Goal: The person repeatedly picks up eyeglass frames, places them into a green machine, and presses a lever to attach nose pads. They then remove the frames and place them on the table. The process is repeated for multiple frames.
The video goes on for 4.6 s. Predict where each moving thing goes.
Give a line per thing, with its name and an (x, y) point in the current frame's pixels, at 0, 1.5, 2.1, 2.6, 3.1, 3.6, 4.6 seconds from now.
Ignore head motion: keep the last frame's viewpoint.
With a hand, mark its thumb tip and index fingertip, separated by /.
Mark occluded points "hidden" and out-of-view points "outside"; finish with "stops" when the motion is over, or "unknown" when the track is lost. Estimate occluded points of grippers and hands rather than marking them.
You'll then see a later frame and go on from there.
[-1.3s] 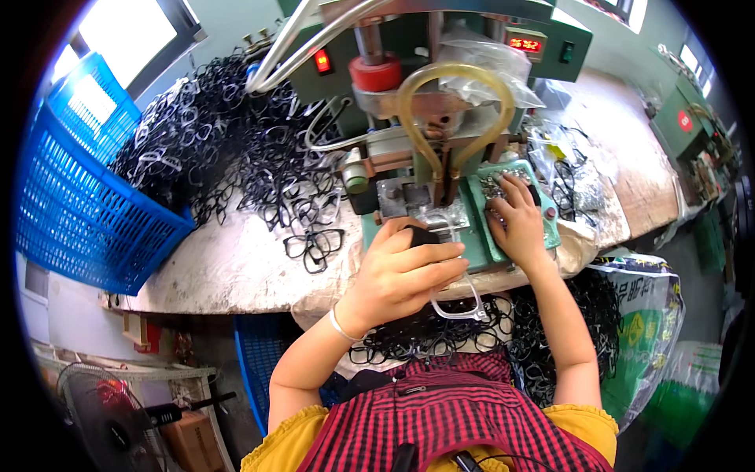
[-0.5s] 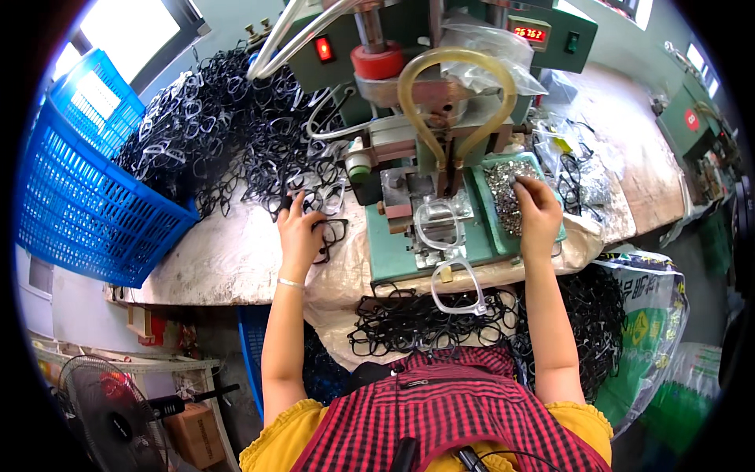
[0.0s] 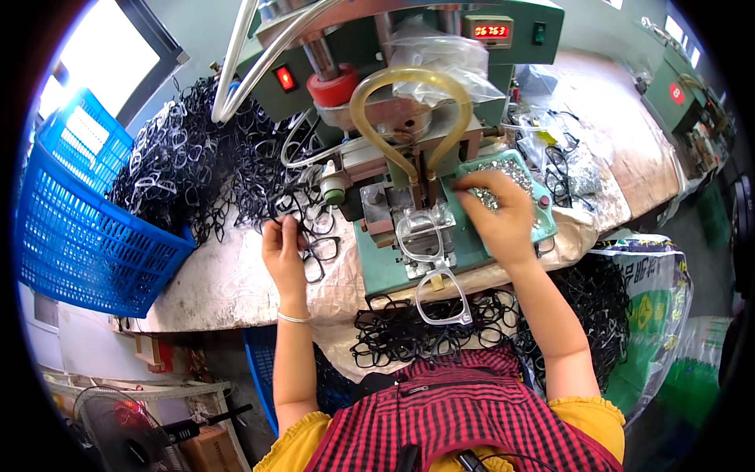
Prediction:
translucent gray eyeglass frame: (432, 267) (432, 267) (432, 267) (432, 267) (432, 267) (464, 271) (499, 276)
black eyeglass frame: (287, 229) (433, 268) (433, 268) (433, 268) hidden hidden hidden
black eyeglass frame: (316, 249) (316, 249) (309, 249) (274, 261) (263, 212) (427, 265) (408, 228)
bunch of black eyeglass frames: (436, 329) (436, 329) (436, 329) (436, 329) (436, 329) (436, 329) (499, 317)
left hand: (288, 220)/(293, 225) (396, 296)/(405, 284) (305, 260)/(305, 243) (276, 260)/(276, 259) (259, 195)/(281, 181) (432, 251)/(449, 262) (519, 329)/(492, 303)
right hand: (464, 196)/(463, 185) (496, 200)/(501, 194) (505, 198)/(507, 190) (505, 210)/(504, 199) (425, 207)/(437, 171) (501, 201)/(505, 189) (557, 213)/(557, 202)

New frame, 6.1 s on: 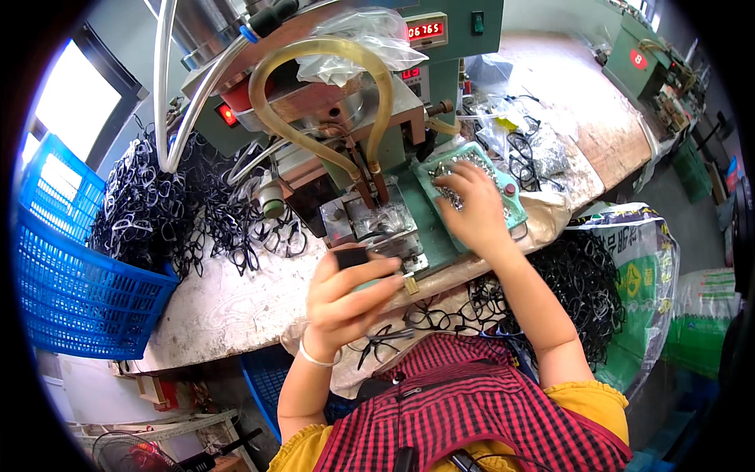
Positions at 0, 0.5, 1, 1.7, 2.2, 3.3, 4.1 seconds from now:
black eyeglass frame: (383, 245) (403, 270) (402, 273) (402, 273) hidden hidden hidden
translucent gray eyeglass frame: hidden hidden hidden (266, 252) (269, 236) (425, 264) (406, 274)
black eyeglass frame: hidden hidden hidden hidden hidden (266, 274) (284, 260)
left hand: (393, 291)/(401, 280) (405, 276)/(413, 261) (258, 262)/(255, 257) (272, 245)/(269, 245) (280, 224)/(283, 208) (406, 299)/(400, 281) (288, 263)/(281, 267)
right hand: (443, 198)/(442, 182) (436, 174)/(439, 169) (488, 174)/(488, 170) (449, 205)/(446, 195) (388, 212)/(396, 180) (462, 188)/(463, 179) (465, 187)/(464, 179)

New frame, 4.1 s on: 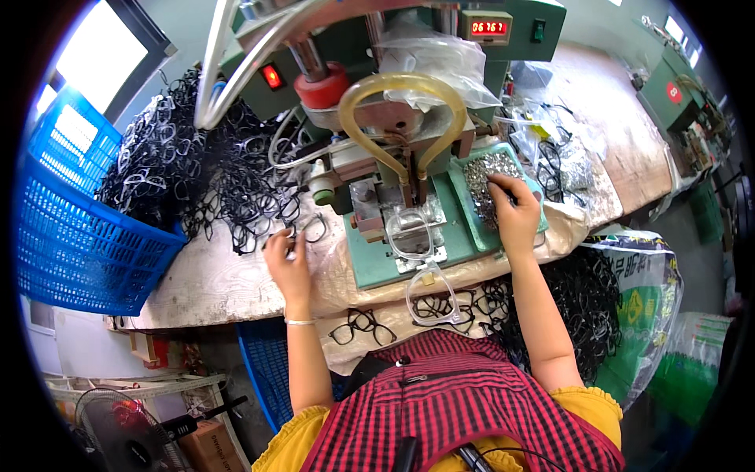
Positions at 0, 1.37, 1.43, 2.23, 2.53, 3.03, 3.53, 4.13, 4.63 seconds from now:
black eyeglass frame: (300, 234) (421, 249) (419, 252) (420, 265) (420, 265) (420, 265) hidden hidden hidden
black eyeglass frame: hidden (311, 245) (311, 245) (307, 233) (295, 234) (298, 229) (289, 220) (415, 261) (425, 264)
left hand: (303, 236)/(295, 239) (463, 305)/(437, 300) (464, 305)/(437, 300) (314, 234)/(303, 223) (297, 237)/(293, 233) (297, 232)/(296, 230) (320, 220)/(327, 214) (425, 277)/(432, 264) (267, 232)/(265, 228)
right hand: (494, 188)/(494, 180) (494, 196)/(497, 188) (491, 197)/(493, 190) (491, 178)/(492, 172) (530, 215)/(531, 208) (449, 193)/(449, 181) (426, 211)/(436, 164) (471, 177)/(472, 173) (505, 179)/(504, 171)

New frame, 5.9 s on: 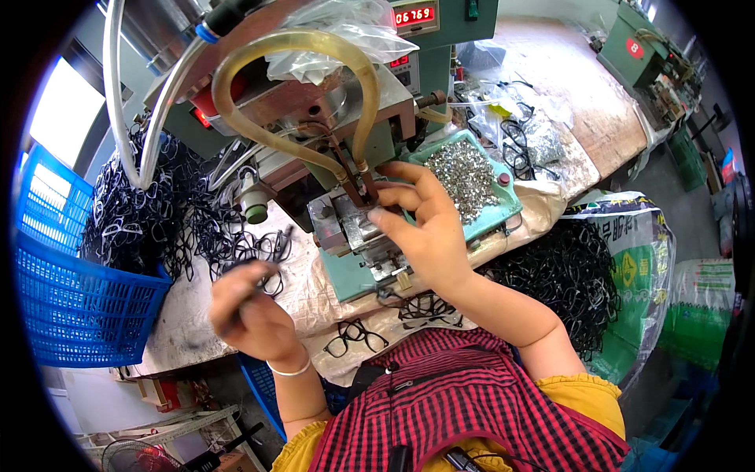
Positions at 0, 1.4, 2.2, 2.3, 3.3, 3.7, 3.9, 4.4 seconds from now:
black eyeglass frame: (263, 275) (392, 272) (392, 272) (392, 272) hidden hidden hidden hidden
black eyeglass frame: hidden (225, 228) (272, 267) (272, 277) (389, 273) stops
left hand: (252, 295)/(245, 279) (244, 224)/(234, 225) (237, 253)/(260, 257) (218, 259)/(249, 260) (437, 299)/(465, 314) (554, 385)/(548, 399) (547, 371)/(540, 383) (228, 249)/(222, 253)
right hand: (378, 216)/(383, 174) (448, 173)/(448, 165) (385, 206)/(392, 175) (382, 207)/(390, 172) (469, 182)/(468, 174) (479, 171)/(479, 163) (478, 174)/(478, 165) (407, 193)/(404, 179)

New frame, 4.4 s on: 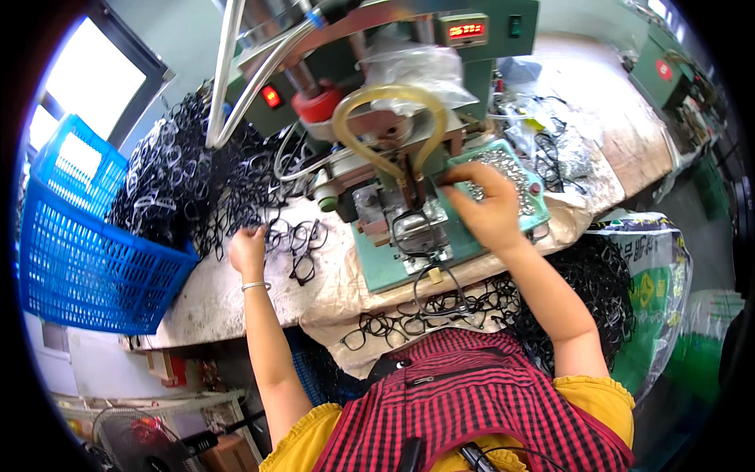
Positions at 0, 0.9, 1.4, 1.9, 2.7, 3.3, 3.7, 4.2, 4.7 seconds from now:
black eyeglass frame: (254, 232) (432, 262) (435, 260) (431, 261) (431, 261) hidden hidden hidden hidden
translucent gray eyeglass frame: hidden hidden hidden hidden (294, 237) (324, 222) (440, 265) (414, 300) (414, 300)
black eyeglass frame: (303, 255) (303, 255) (303, 255) (303, 255) (303, 255) (303, 255) (303, 255) (303, 255) (323, 271)
left hand: (263, 231)/(257, 234) (433, 274)/(447, 260) (431, 286)/(435, 266) (289, 242)/(291, 225) (282, 235)/(292, 232) (328, 234)/(330, 222) (438, 271)/(446, 262) (329, 289)/(327, 280) (320, 259)/(313, 259)
right hand: (450, 191)/(449, 178) (488, 188)/(493, 172) (512, 179)/(514, 175) (496, 166)/(495, 161) (434, 198)/(447, 168) (425, 205)/(437, 162) (501, 195)/(505, 186) (514, 181)/(511, 177) (493, 172)/(494, 166)

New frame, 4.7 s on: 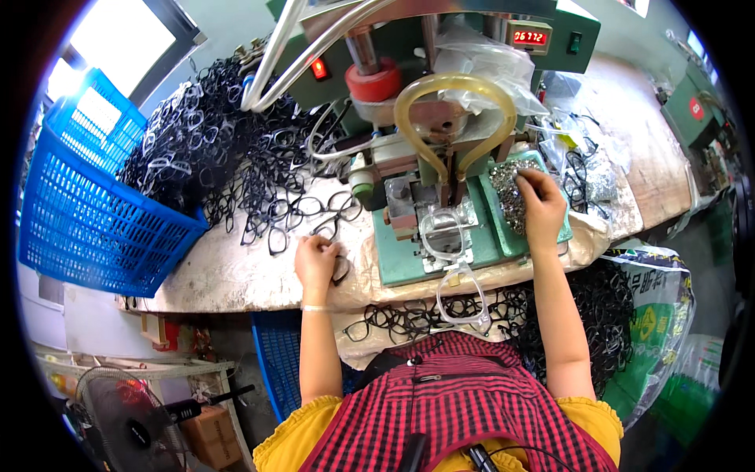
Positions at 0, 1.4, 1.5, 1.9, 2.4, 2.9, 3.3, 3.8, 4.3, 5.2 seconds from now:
black eyeglass frame: (333, 258) (457, 264) (456, 264) (466, 262) (466, 262) (466, 262) (466, 262) hidden hidden hidden
black eyeglass frame: (336, 217) (336, 217) (336, 217) (336, 217) (336, 217) (336, 217) (336, 217) (324, 208) (447, 261) (456, 264)
left hand: (332, 246)/(324, 245) (437, 282)/(457, 271) (442, 279)/(456, 274) (396, 283)/(415, 269) (503, 444)/(553, 455) (512, 431)/(553, 430) (234, 211)/(231, 197) (316, 231)/(317, 229) (451, 282)/(461, 275) (315, 195)/(303, 201)
right hand: (520, 180)/(521, 174) (503, 200)/(506, 182) (523, 205)/(529, 194) (534, 199)/(535, 194) (522, 189)/(522, 181) (496, 201)/(496, 193) (464, 201)/(478, 174) (511, 231)/(518, 205) (523, 200)/(527, 196) (526, 178)/(527, 171)

